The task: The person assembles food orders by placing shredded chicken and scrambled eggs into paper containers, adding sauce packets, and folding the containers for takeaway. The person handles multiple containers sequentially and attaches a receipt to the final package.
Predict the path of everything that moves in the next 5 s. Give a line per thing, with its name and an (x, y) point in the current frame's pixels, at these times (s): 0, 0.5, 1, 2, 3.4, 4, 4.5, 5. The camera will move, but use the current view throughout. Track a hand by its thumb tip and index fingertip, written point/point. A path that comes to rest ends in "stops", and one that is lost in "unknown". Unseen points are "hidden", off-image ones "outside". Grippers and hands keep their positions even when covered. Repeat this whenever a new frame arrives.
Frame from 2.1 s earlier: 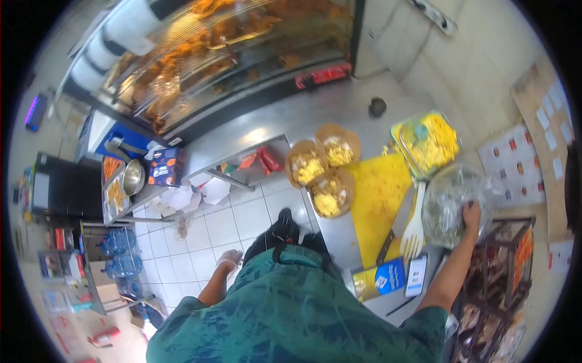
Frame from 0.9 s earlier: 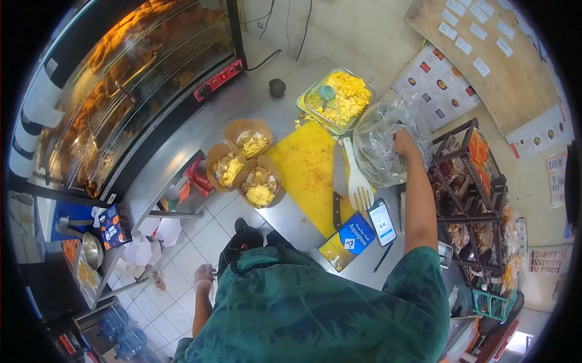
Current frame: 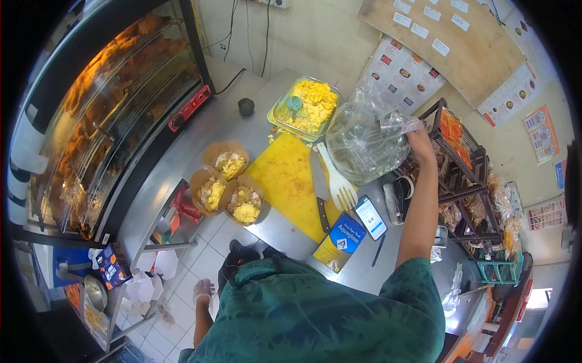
small clear packets of green sauce: (400, 124) (429, 199) (267, 220) (246, 200) stops
strip of red sauce packets: hidden hidden hidden hidden (452, 181) (411, 249) (400, 245) (391, 259)
red sauce packet: hidden hidden hidden hidden hidden (434, 217) (435, 244) (407, 264)
red sauce packet: hidden hidden hidden hidden (466, 193) (464, 218) (461, 251) (420, 273)
left hand: (207, 279)/(210, 282) (199, 275)/(203, 277) (245, 208)/(249, 207) (185, 205)/(182, 195) (319, 237)/(319, 228) (420, 217)/(415, 216) (409, 235)/(402, 231) (403, 251)/(398, 252)
right hand: (402, 128)/(400, 121) (437, 191)/(434, 184) (275, 208)/(268, 202) (272, 153)/(280, 139) (470, 205)/(468, 202) (473, 230)/(473, 221) (473, 247)/(466, 249) (435, 278)/(443, 269)

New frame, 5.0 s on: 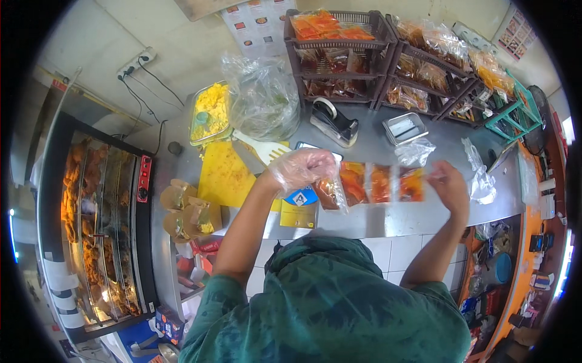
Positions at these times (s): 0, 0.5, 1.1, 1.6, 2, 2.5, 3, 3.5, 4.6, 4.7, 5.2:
strip of red sauce packets: (329, 189) (278, 209) (293, 214) (299, 206) (267, 165) (337, 100) hidden hidden hidden hidden hidden
red sauce packet: (355, 182) (323, 195) (354, 201) (383, 189) (406, 190) (405, 197) (387, 189) (304, 150) (224, 214) (209, 213) (154, 245)
red sauce packet: (380, 183) hidden hidden hidden (452, 164) (412, 164) (371, 164) (334, 165) (260, 192) (245, 194) (224, 207)
red sauce packet: (411, 184) (403, 196) (391, 214) (406, 218) (444, 205) (406, 230) (400, 219) hidden (289, 213) (272, 219) (254, 230)
left hand: (335, 173)/(335, 176) (305, 185)/(297, 189) (306, 185)/(300, 189) (290, 184)/(280, 191) (267, 164)/(268, 151) (316, 84)/(321, 85) (358, 107)/(365, 104) (305, 152)/(304, 140) (197, 189)/(211, 205) (180, 192)/(191, 209) (131, 243)/(142, 242)
right hand: (419, 175)/(425, 160) (320, 186)/(316, 187) (354, 179)/(364, 185) (399, 176)/(403, 184) (461, 166)/(448, 170) (420, 182)/(413, 193) (395, 174)/(394, 184) (338, 157)/(343, 162) (266, 174)/(286, 177) (252, 170)/(272, 176) (220, 178)/(229, 184)

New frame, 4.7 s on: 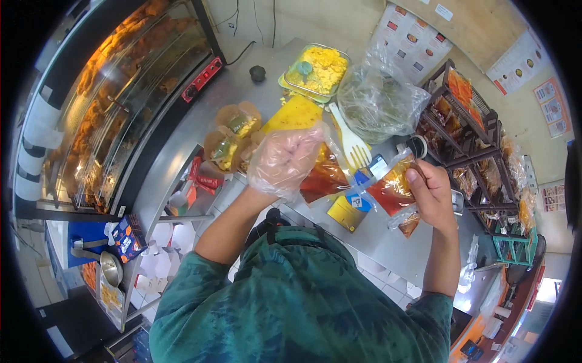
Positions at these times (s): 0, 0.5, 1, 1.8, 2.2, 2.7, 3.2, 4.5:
red sauce packet: (323, 174) (238, 165) (225, 150) stops
red sauce packet: (393, 189) (337, 178) (334, 181) (233, 166) (231, 170) (225, 159) (223, 156) (185, 147)
red sauce packet: (407, 223) (370, 220) (334, 216) (287, 183) (293, 176) (302, 166) (304, 156) (306, 154)
left hand: (318, 136)/(310, 158) (187, 144)/(199, 151) (205, 128)/(206, 136) (241, 156)/(243, 150) (247, 161)/(245, 159) (230, 136)/(234, 147) (221, 132)/(228, 144) (169, 138)/(174, 136)
right hand: (406, 173)/(411, 187) (367, 154)/(365, 163) (350, 166)/(343, 167) (275, 170)/(285, 170) (274, 159)/(294, 162) (300, 139)/(305, 145) (308, 128)/(304, 132) (320, 122)/(316, 119)

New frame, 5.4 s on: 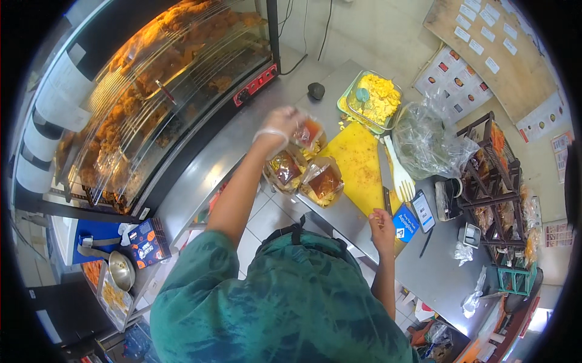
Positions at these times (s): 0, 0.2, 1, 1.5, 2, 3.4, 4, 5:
brown paper takeaway box: (322, 182) (322, 182) (326, 178) (344, 185) (346, 215) (345, 210) (343, 204) (341, 201)
red sauce packet: (324, 181) (324, 181) (324, 178) (344, 183) (346, 215) hidden hidden hidden
left hand: (302, 117)/(297, 115) (291, 129)/(282, 127) (253, 180)/(259, 182) (277, 203)/(276, 206) (326, 232)/(324, 211) (342, 207)/(348, 196) (342, 209)/(343, 201) (342, 210)/(343, 200)
right hand: (371, 216)/(376, 211) (370, 221)/(375, 217) (323, 188)/(329, 171) (351, 197)/(354, 185) (348, 240)/(354, 229) (350, 214)/(353, 211) (351, 206)/(354, 205) (349, 205)/(350, 203)

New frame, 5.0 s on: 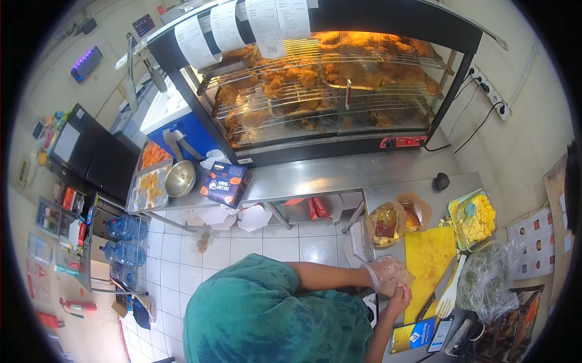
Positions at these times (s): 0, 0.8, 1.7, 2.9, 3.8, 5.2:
brown paper takeaway box: (386, 224) (386, 224) (386, 224) (385, 224) (377, 213) (381, 216)
red sauce packet: (386, 222) (386, 222) (386, 222) (385, 222) (377, 212) hidden
left hand: (393, 286)/(400, 280) (397, 280)/(396, 276) (391, 279)/(399, 280) (366, 205)/(361, 204) (357, 210)/(358, 197) (378, 218)/(390, 213)
right hand: (398, 287)/(399, 286) (400, 283)/(401, 281) (399, 282)/(401, 283) (398, 243)/(403, 240) (397, 232)/(394, 228) (378, 231)/(380, 233)

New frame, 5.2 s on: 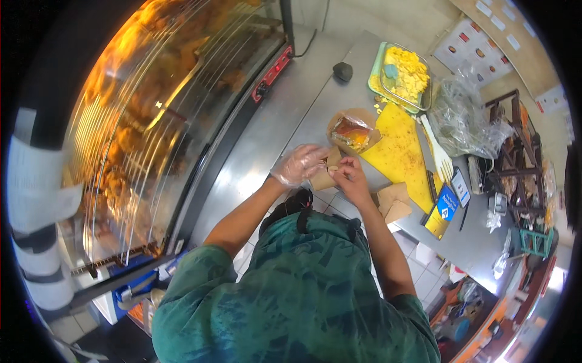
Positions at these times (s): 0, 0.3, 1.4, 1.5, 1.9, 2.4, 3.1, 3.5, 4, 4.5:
brown paper takeaway box: (323, 170) (326, 169) (321, 167) (322, 167) (321, 168) (320, 168) (319, 167) (318, 167) (318, 167) (325, 183)
left hand: (320, 168)/(325, 153) (318, 170)/(327, 162) (314, 176)/(318, 167) (313, 175)/(319, 166) (320, 165)/(317, 163) (320, 166)/(317, 163) (315, 167)/(322, 161) (317, 169)/(324, 163) (308, 155)/(309, 144) (336, 119)/(326, 117)
right hand: (332, 177)/(335, 177) (331, 174)/(333, 173) (325, 167)/(326, 163) (326, 167)/(327, 164) (323, 167)/(325, 164) (325, 161)/(325, 160) (326, 161)/(326, 159) (326, 161)/(327, 159) (331, 174)/(335, 157) (327, 193)/(319, 165)

